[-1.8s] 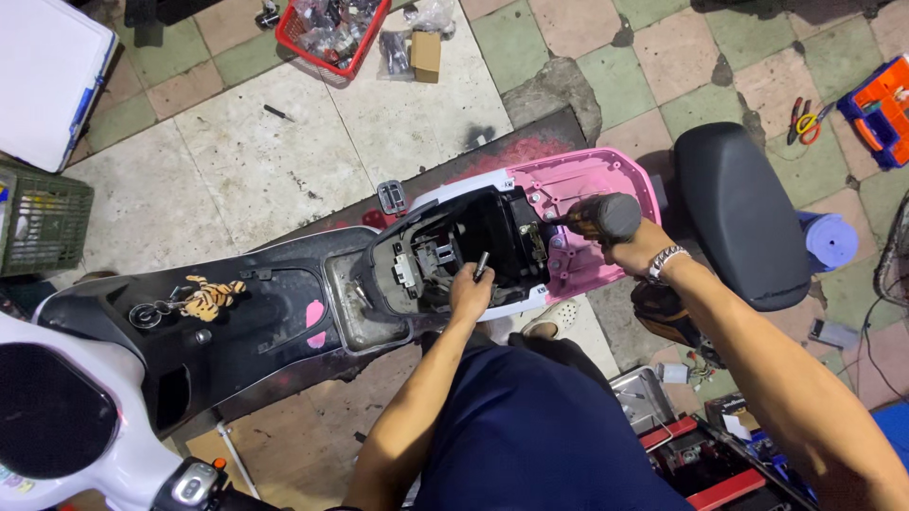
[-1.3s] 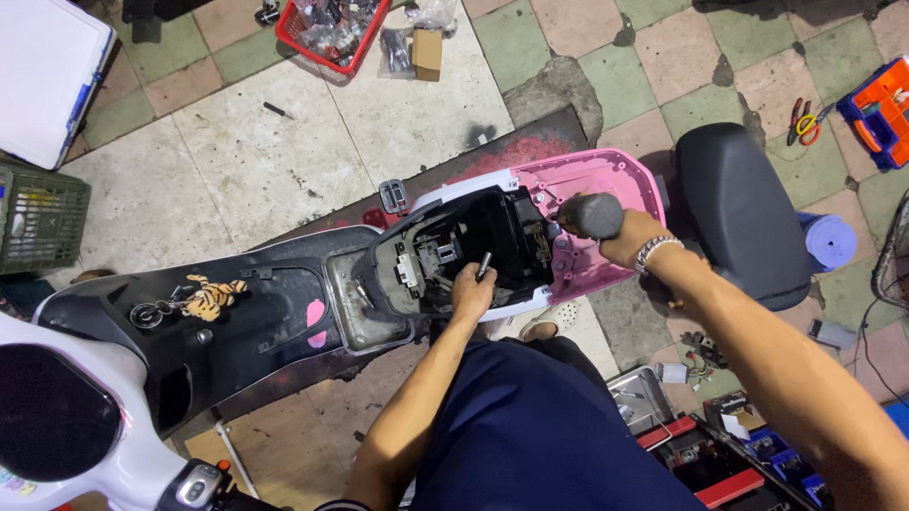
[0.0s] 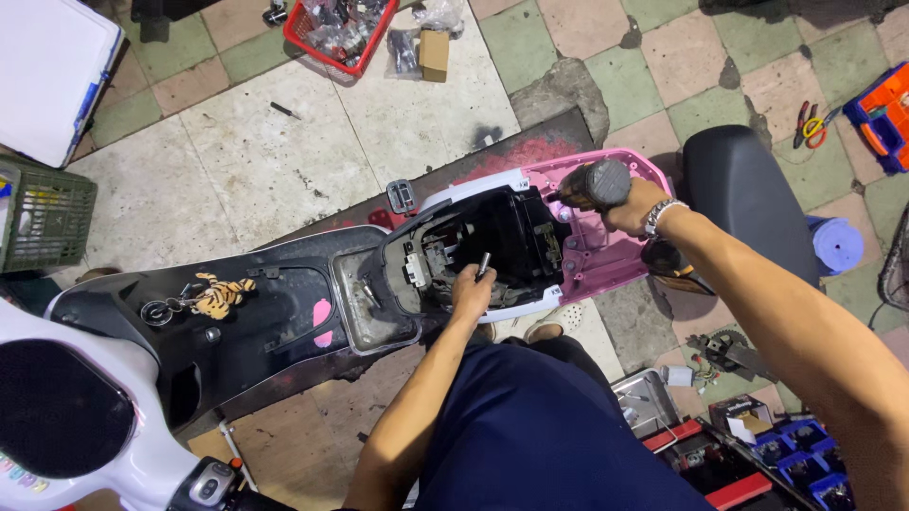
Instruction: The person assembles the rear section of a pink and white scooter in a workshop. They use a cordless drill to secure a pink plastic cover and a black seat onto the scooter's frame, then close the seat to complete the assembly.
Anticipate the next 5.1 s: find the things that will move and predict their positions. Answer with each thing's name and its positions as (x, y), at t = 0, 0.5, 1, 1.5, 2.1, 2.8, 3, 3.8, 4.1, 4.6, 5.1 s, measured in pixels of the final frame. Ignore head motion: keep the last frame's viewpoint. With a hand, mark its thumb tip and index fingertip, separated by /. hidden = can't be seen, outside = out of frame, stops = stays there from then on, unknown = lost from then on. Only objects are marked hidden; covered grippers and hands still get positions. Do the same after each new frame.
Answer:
orange and black impact driver: (632, 220) (626, 187) (634, 185) (582, 291) (508, 489) (446, 418) (457, 418) (608, 382) (628, 353) (607, 377) (582, 405)
metal socket bit: (483, 265) (483, 267) (482, 268) (457, 293) (375, 417) (382, 336) stops
left hand: (494, 270)/(489, 276) (493, 272)/(491, 276) (492, 274)/(489, 277) (469, 297)/(480, 296) (370, 419)/(379, 422) (383, 358)/(378, 360) (374, 373)/(373, 370) (550, 399)/(550, 401) (576, 398)/(574, 400) (544, 415)/(541, 412) (548, 431)/(547, 430)
right hand: (611, 223)/(620, 213) (591, 210)/(592, 197) (601, 208)/(603, 188) (599, 313)/(588, 288) (509, 490)/(495, 469) (449, 438)/(455, 423) (457, 441)/(465, 422) (588, 401)/(598, 387) (610, 371)/(618, 363) (609, 363)/(617, 354) (548, 409)/(542, 401)

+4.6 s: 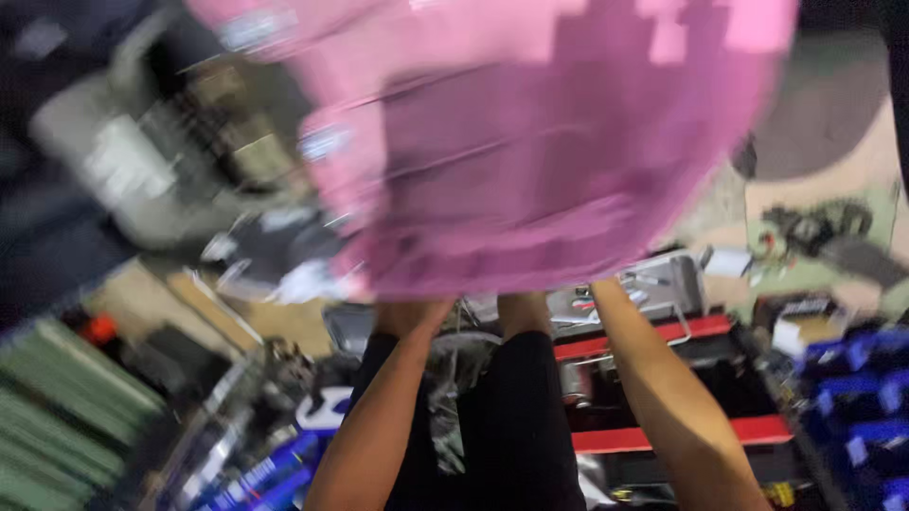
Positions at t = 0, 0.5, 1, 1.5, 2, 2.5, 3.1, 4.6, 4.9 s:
orange and black impact driver: (578, 244) (567, 269) stops
black U-shaped plastic trim: hidden hidden hidden hidden (121, 271) (123, 261) outside hidden hidden
left hand: (459, 283)/(459, 278) (463, 302)/(464, 299) (414, 349)/(419, 342) (368, 358)/(371, 350) (255, 241)/(278, 243) (246, 233)/(264, 240) (316, 328)/(333, 325) (466, 347)/(499, 335) (458, 345)/(490, 328)
right hand: (578, 224)/(597, 212) (452, 283)/(451, 270) (407, 359)/(408, 346) (346, 369)/(347, 356) (279, 329)/(273, 320) (268, 337)/(265, 323) (318, 363)/(338, 308) (650, 321)/(751, 269) (663, 317)/(773, 265)

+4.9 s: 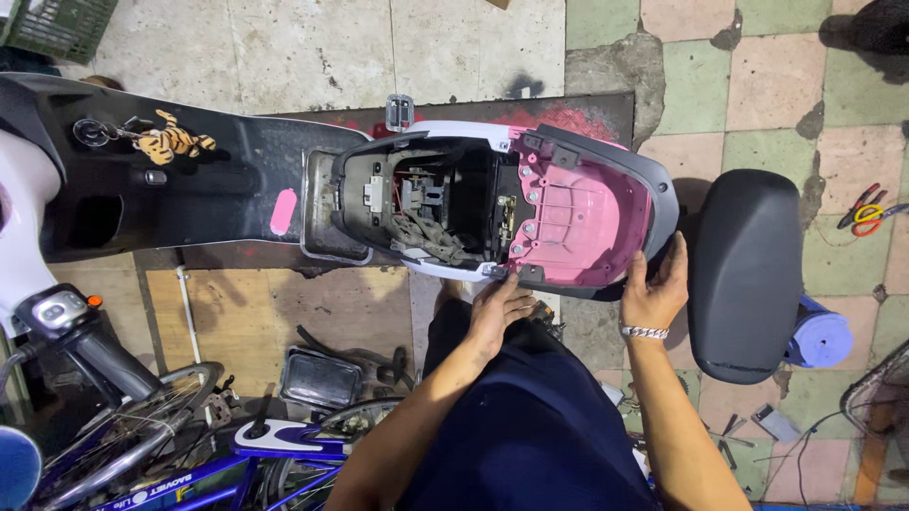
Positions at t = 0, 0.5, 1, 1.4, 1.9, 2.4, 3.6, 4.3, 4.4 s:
black U-shaped plastic trim: (625, 213) (601, 215) (599, 217) (591, 206) (593, 219) (596, 223) (610, 221) (608, 231) (603, 227)
left hand: (511, 277)/(522, 282) (501, 279)/(518, 292) (502, 263)/(489, 275) (491, 151)/(491, 136) (503, 146)/(504, 133) (505, 146)/(506, 136) (594, 172)/(602, 135) (532, 216)/(529, 203) (501, 265)/(503, 250)
right hand: (637, 254)/(679, 236) (611, 243)/(634, 220) (609, 250)/(636, 220) (603, 238)/(626, 205) (608, 234)/(630, 217) (601, 255)/(650, 255) (598, 264)/(635, 261) (578, 278)/(601, 279) (574, 275)/(599, 272)

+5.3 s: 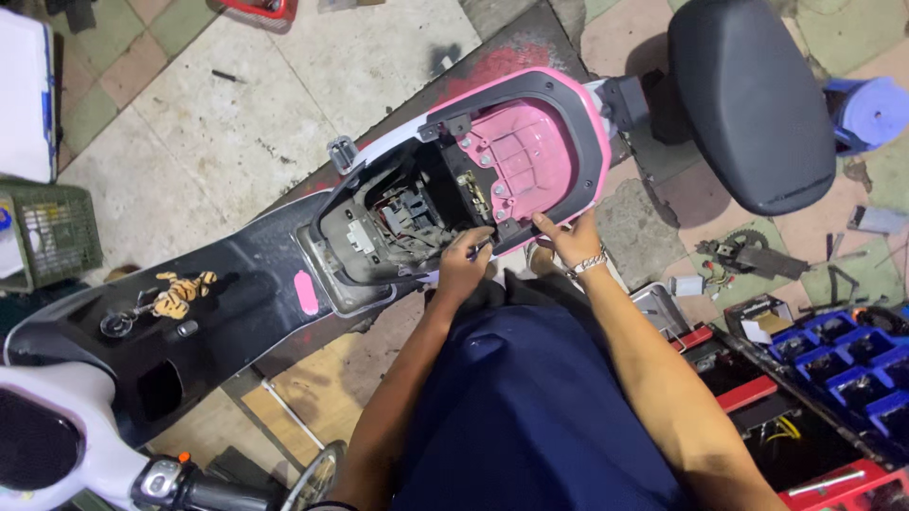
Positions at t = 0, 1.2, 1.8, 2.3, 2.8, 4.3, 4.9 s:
black U-shaped plastic trim: (554, 146) (539, 128) (541, 149) (539, 147) (546, 148) (547, 144) (527, 146)
left hand: (490, 246)/(489, 230) (554, 210)/(551, 197) (478, 265)/(467, 249) (479, 257)/(471, 246) (484, 260)/(483, 246) (496, 243)/(496, 219) (450, 204)/(441, 192)
right hand: (538, 219)/(568, 195) (572, 187)/(572, 187) (573, 192)/(573, 190) (575, 192)/(576, 189) (522, 223)/(549, 206) (524, 218)/(554, 202) (519, 203)/(594, 169)

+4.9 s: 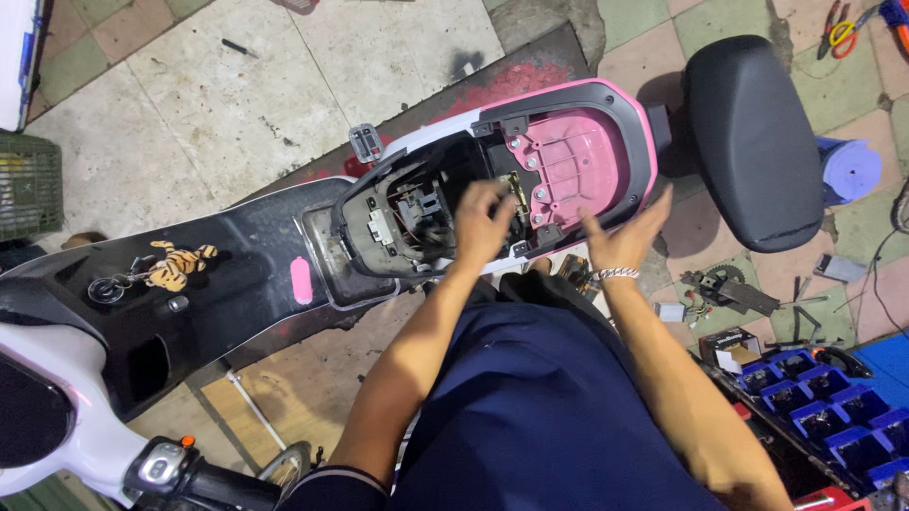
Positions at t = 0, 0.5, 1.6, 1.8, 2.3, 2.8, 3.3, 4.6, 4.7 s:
red and black cordless drill: hidden hidden hidden hidden hidden (524, 250) (553, 268) (431, 344) (429, 350)
black U-shaped plastic trim: (599, 153) (594, 170) (582, 164) (590, 171) (616, 201) stops
left hand: (515, 199)/(506, 185) (479, 143)/(473, 124) (505, 141)/(492, 98) (502, 140)/(477, 103) (562, 324)/(557, 319) (521, 265)/(516, 275) (553, 292)/(557, 297) (356, 309)/(355, 311) (362, 305)/(356, 308)
right hand: (579, 208)/(664, 185) (545, 123)/(541, 98) (598, 124)/(613, 90) (639, 141)/(654, 118) (576, 329)/(572, 326) (575, 321)/(569, 318) (627, 324)/(623, 319) (440, 370)/(420, 356) (437, 375)/(419, 358)

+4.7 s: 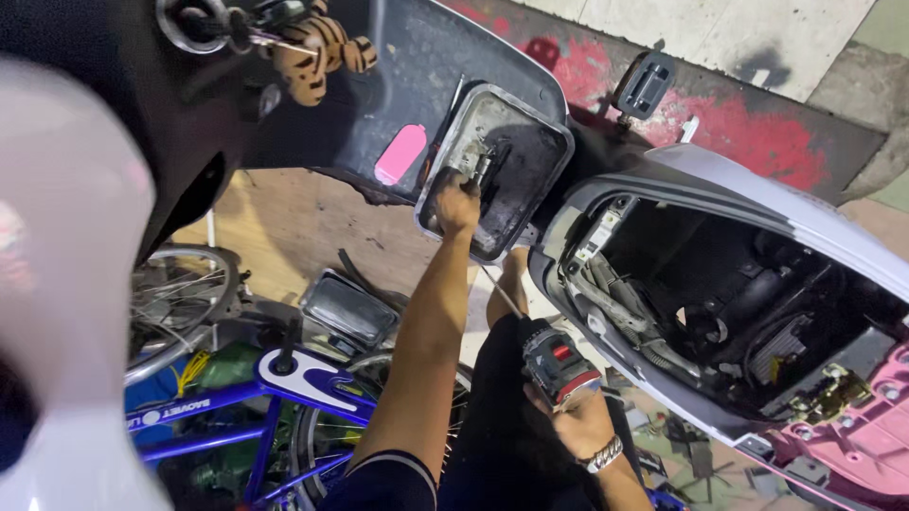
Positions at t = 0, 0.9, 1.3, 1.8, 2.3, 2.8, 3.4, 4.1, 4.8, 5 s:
red and black cordless drill: (560, 369) (562, 367) (561, 368) (560, 365) (648, 464) outside outside outside outside outside
small metal screw: hidden hidden hidden hidden (516, 250) (825, 427) (894, 507) hidden hidden hidden
left hand: (475, 184)/(466, 180) (491, 170)/(485, 163) (489, 173)/(479, 168) (485, 168)/(481, 160) (512, 247)/(516, 241) (808, 415)/(824, 408) (897, 499)/(899, 495) (782, 486)/(758, 462) outside outside
right hand: (543, 406)/(537, 363) (554, 410)/(550, 363) (555, 409)/(541, 376) (557, 412)/(549, 359) (617, 491)/(618, 445) outside outside outside outside outside

